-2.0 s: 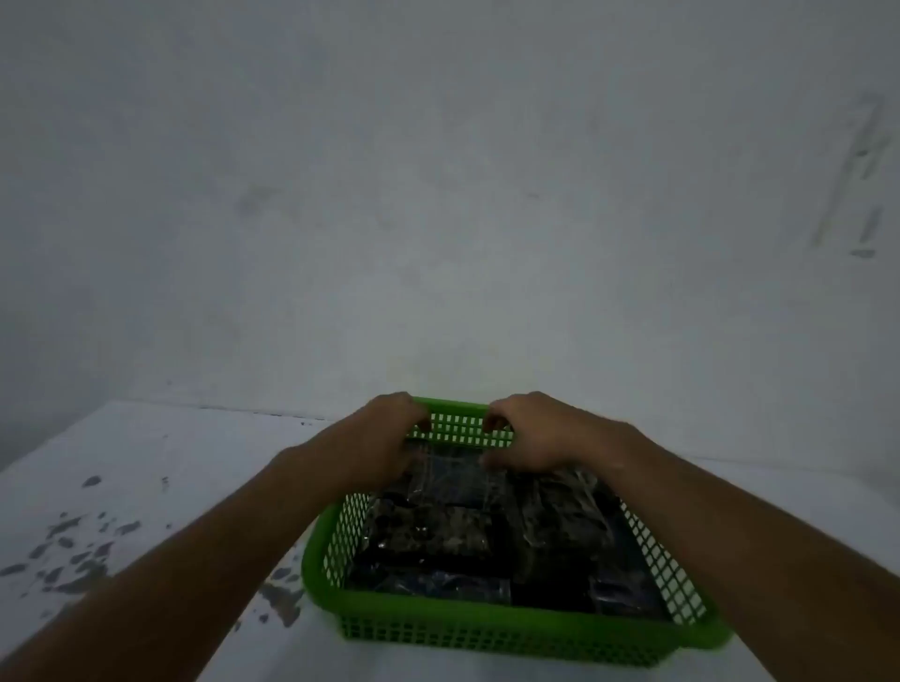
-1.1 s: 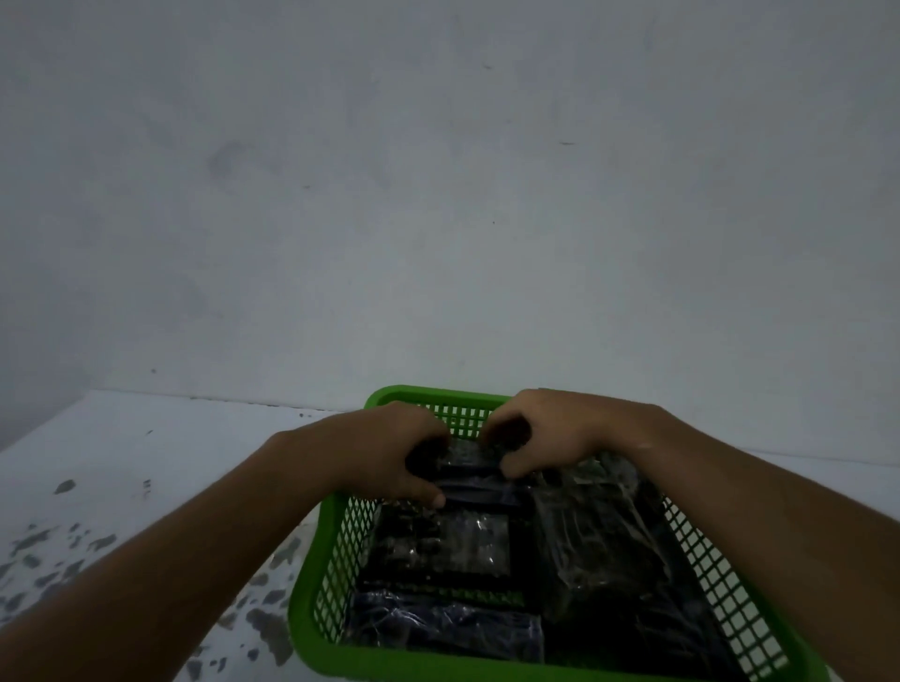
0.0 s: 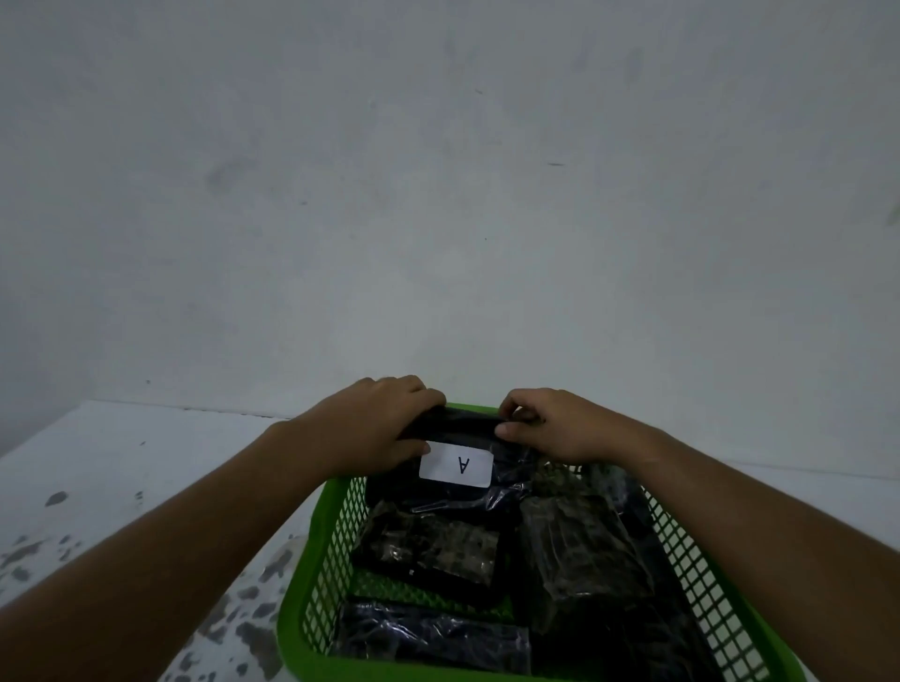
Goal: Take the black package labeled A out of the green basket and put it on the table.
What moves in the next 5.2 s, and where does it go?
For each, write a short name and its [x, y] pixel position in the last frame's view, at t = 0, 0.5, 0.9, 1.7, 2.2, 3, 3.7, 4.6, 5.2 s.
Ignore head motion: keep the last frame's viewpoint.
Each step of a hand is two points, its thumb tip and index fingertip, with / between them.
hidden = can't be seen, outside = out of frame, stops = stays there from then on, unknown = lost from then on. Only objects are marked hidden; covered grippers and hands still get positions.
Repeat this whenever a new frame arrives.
wide flat black package labeled A: [453, 461] [454, 465] [457, 468] [470, 500] [429, 494] stops
small mottled dark package labeled A: [555, 481] [556, 481] [561, 468] [584, 418] [586, 442] [570, 477] hidden [552, 480] [552, 480]
oblong mottled black package labeled A: [429, 553] [429, 553] [429, 553] [429, 553] [429, 553] [429, 553] [429, 553] [409, 482] [118, 547]
left hand: [436, 443]/[451, 398] [442, 438]/[446, 401] [445, 485]/[445, 413] [509, 445]/[495, 428] [559, 442]/[567, 418] [545, 494]/[549, 462] [427, 492]/[440, 463] [366, 543]/[373, 431] [123, 580]/[107, 483]
right hand: [494, 428]/[499, 423] [545, 497]/[554, 452] [544, 494]/[559, 456] [600, 450]/[594, 405] [599, 468]/[593, 441] [587, 459]/[574, 448] [471, 527]/[466, 484] [443, 399]/[453, 445] [318, 484]/[347, 483]

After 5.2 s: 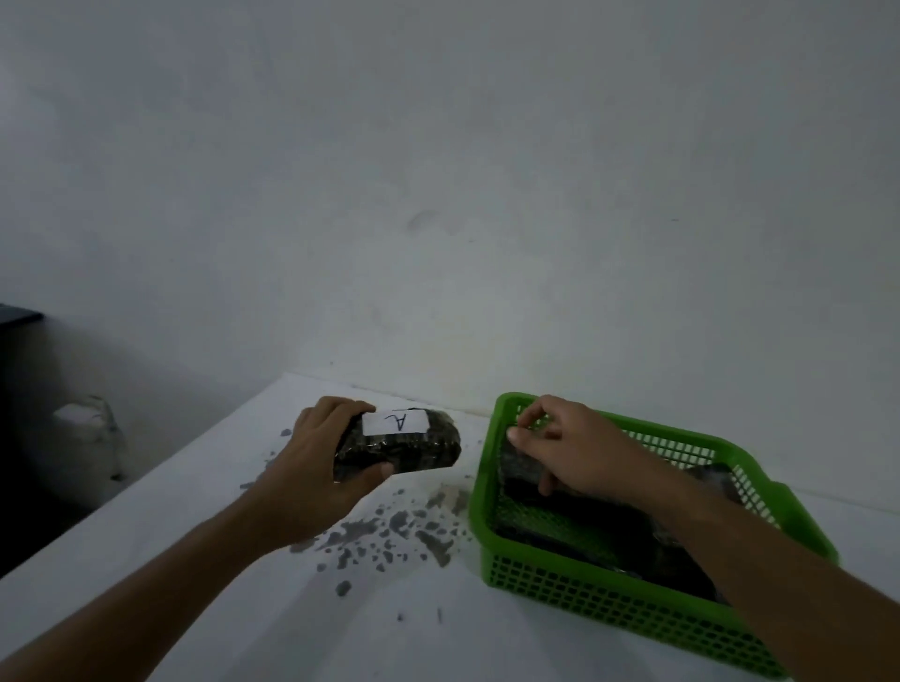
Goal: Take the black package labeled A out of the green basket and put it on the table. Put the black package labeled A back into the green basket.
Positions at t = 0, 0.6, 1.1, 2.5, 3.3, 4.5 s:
oblong mottled black package labeled A: [398, 440] [363, 528] [401, 522] stops
long slim black package labeled A: [555, 543] [547, 537] [565, 511] [550, 547] [574, 556] [574, 556]
boxy mottled dark package labeled A: [675, 551] [675, 551] [675, 551] [675, 551] [685, 530] [707, 455]
left hand: [392, 464]/[379, 407] [371, 529]/[363, 474] [499, 460]/[497, 422] [531, 499]/[535, 482] [628, 514]/[633, 482] [689, 466]/[662, 416]
right hand: [504, 427]/[517, 432] [560, 560]/[541, 533] [559, 496]/[556, 482] [576, 548]/[563, 549] [703, 577]/[675, 484] [750, 527]/[747, 439]

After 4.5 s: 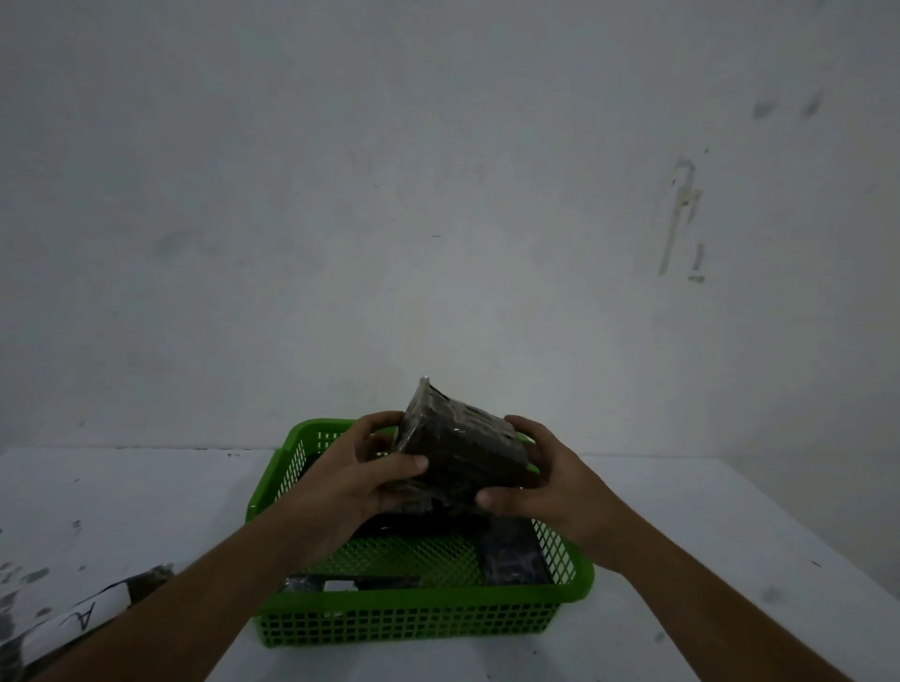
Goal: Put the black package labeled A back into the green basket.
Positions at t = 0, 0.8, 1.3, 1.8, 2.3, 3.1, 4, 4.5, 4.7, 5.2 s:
boxy mottled dark package labeled A: [461, 450] [465, 500] [466, 514] stops
small black package labeled B: [495, 464] [495, 464] [495, 464] [495, 464] [495, 464] [495, 464] [483, 454] [485, 458] [482, 458] [478, 455]
long black package labeled B: [509, 551] [509, 551] [509, 551] [509, 551] [509, 551] [509, 551] [509, 551] [509, 551] [509, 551] [521, 535]
left hand: [425, 468]/[418, 422] [391, 539]/[402, 525] [388, 570]/[414, 526] [394, 575]/[391, 571] [388, 576]/[397, 539] [397, 558]/[407, 506] [419, 459]/[433, 450] [480, 430]/[474, 475] [476, 413]/[479, 465] [474, 439]/[471, 454]
right hand: [479, 512]/[491, 428] [469, 526]/[474, 425] [473, 544]/[463, 441] [467, 530]/[466, 436] [469, 542]/[460, 453] [480, 480]/[479, 461] [503, 460]/[504, 459] [502, 492]/[487, 444] [500, 507]/[486, 441] [491, 489]/[480, 445]

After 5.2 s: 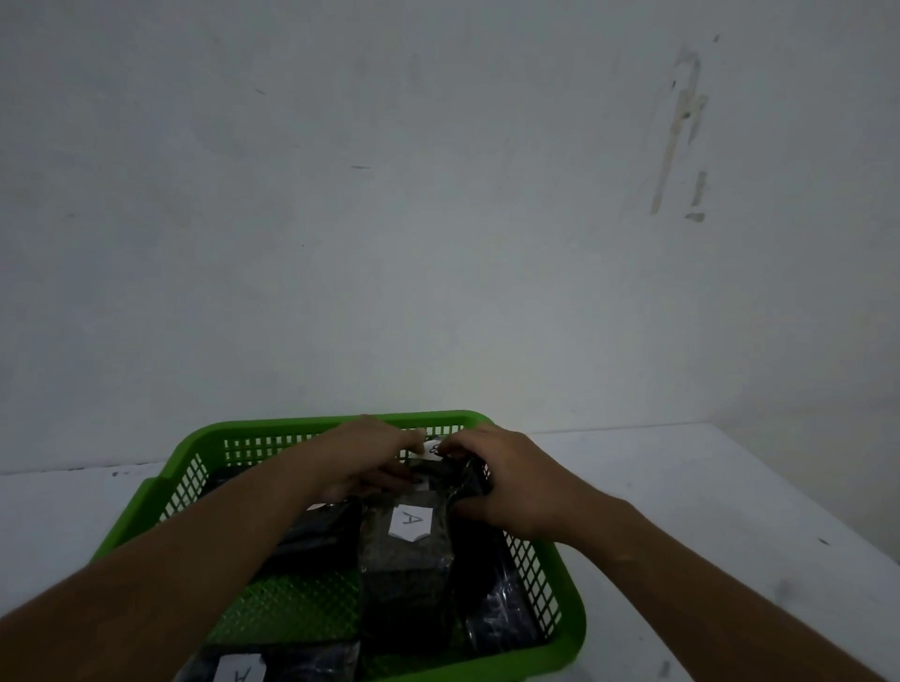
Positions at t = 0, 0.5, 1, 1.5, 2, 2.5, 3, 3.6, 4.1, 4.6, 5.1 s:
small mottled dark package labeled A: [420, 484] [420, 484] hidden hidden hidden hidden hidden hidden hidden [397, 471] [398, 471]
boxy mottled dark package labeled A: [406, 557] [406, 557] [406, 557] [406, 557] [394, 568] [388, 557] stops
small black package labeled B: [433, 456] [420, 450] [398, 468] [397, 469] [397, 470] [397, 470] [397, 470] [397, 470] [374, 461] [458, 409] [479, 444]
long black package labeled B: [489, 562] [498, 549] [491, 503] [497, 531] [488, 567] [496, 577] [467, 554] [467, 572] [479, 545] stops
left hand: [428, 437]/[426, 453] [398, 453]/[398, 446] [384, 448]/[383, 452] [460, 453]/[444, 483] [402, 608]/[416, 511] [394, 590]/[402, 497] [393, 594]/[395, 503] [403, 581]/[413, 516] [341, 447]/[358, 438] [385, 471]/[399, 465] [376, 487]/[402, 469]
right hand: [449, 506]/[434, 447] [458, 483]/[455, 421] [498, 454]/[480, 396] [512, 504]/[469, 437] [537, 590]/[490, 541] [506, 571]/[466, 529] [472, 606]/[451, 565] [435, 539]/[433, 497] [360, 466]/[402, 447] [455, 412]/[451, 376] [467, 424]/[462, 416]

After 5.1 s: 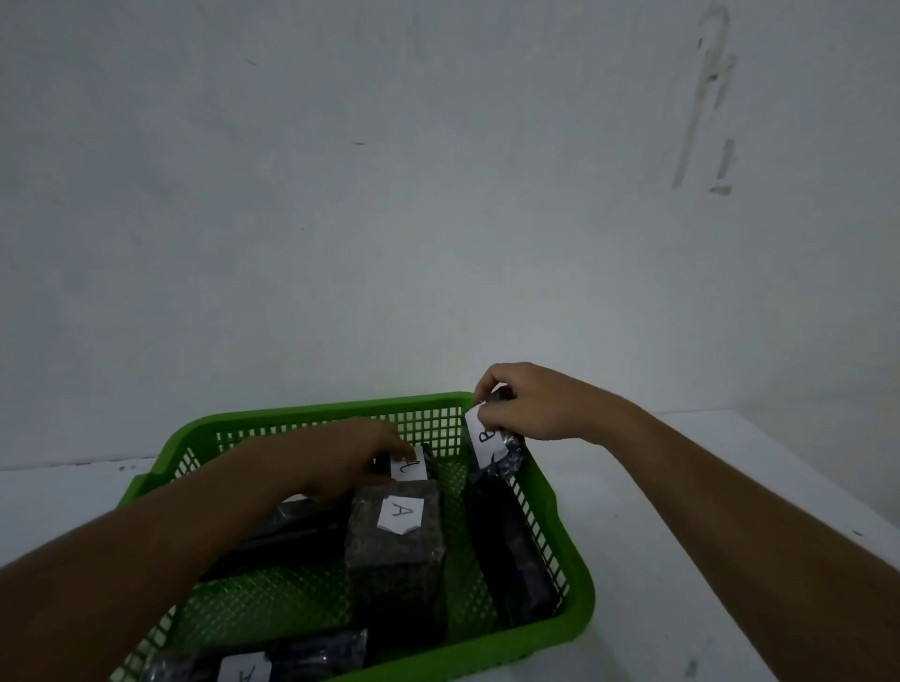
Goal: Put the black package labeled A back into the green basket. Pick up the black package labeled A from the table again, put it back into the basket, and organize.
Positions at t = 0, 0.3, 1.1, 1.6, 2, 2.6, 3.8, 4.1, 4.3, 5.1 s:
oblong mottled black package labeled A: hidden hidden hidden hidden hidden hidden outside outside outside [234, 552]
small black package labeled B: [492, 436] [479, 467] [497, 394] [483, 400] [461, 440] [457, 446] [477, 442] stops
long black package labeled B: [508, 548] [508, 548] [489, 550] [485, 549] [480, 562] stops
left hand: [386, 480]/[412, 461] [392, 471]/[398, 470] [460, 486]/[463, 462] [456, 491]/[475, 463] [442, 488]/[440, 437] [443, 484]/[429, 426] [83, 553]/[108, 508] outside outside [180, 622]/[213, 533]
right hand: [479, 414]/[473, 406] [461, 429]/[471, 432] [520, 389]/[510, 366] [512, 391]/[497, 373] [473, 418]/[467, 404] [468, 411]/[464, 405] [251, 437]/[254, 449] outside outside [271, 568]/[263, 494]

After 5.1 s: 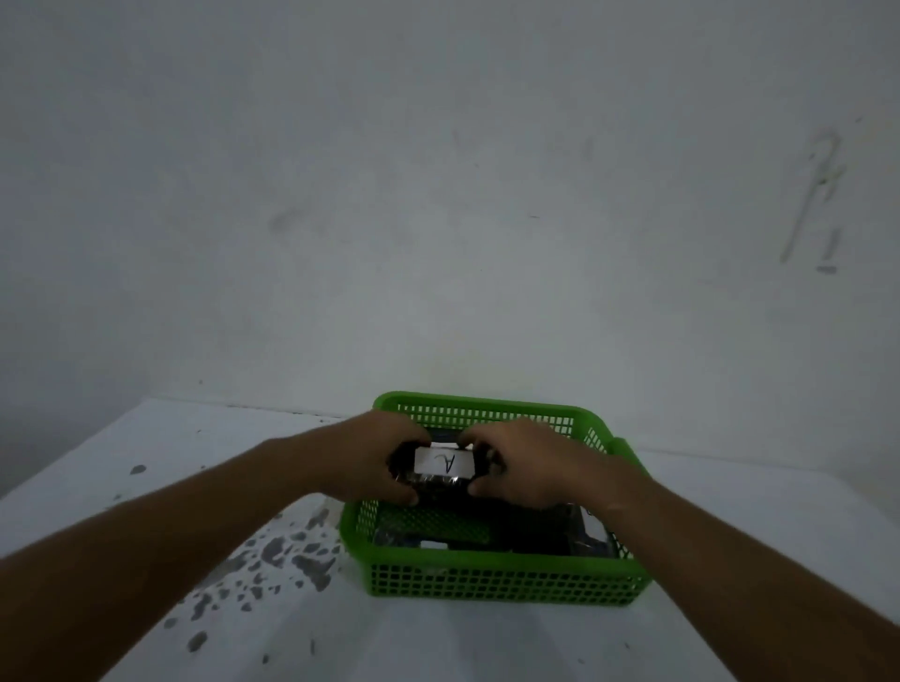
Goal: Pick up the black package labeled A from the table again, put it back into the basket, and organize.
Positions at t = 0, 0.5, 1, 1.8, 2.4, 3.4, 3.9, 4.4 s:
oblong mottled black package labeled A: [444, 468] [464, 512] [441, 509] stops
boxy mottled dark package labeled A: [534, 526] [534, 526] [534, 526] [544, 499] stops
small black package labeled B: [583, 452] [583, 452] [575, 445] [561, 433] [568, 471] [567, 473] [590, 470] [606, 479]
left hand: [421, 498]/[430, 455] [448, 518]/[472, 476] [455, 478]/[454, 464] [587, 479]/[539, 482] [591, 478]/[562, 488] [577, 408]/[536, 445] [543, 385]/[535, 442] [470, 559]/[471, 495]
right hand: [466, 484]/[456, 440] [490, 516]/[493, 489] [568, 429]/[567, 422] [564, 422]/[577, 422] [581, 488]/[574, 472] [583, 519]/[577, 489] [584, 475]/[590, 475] [624, 557]/[625, 487]

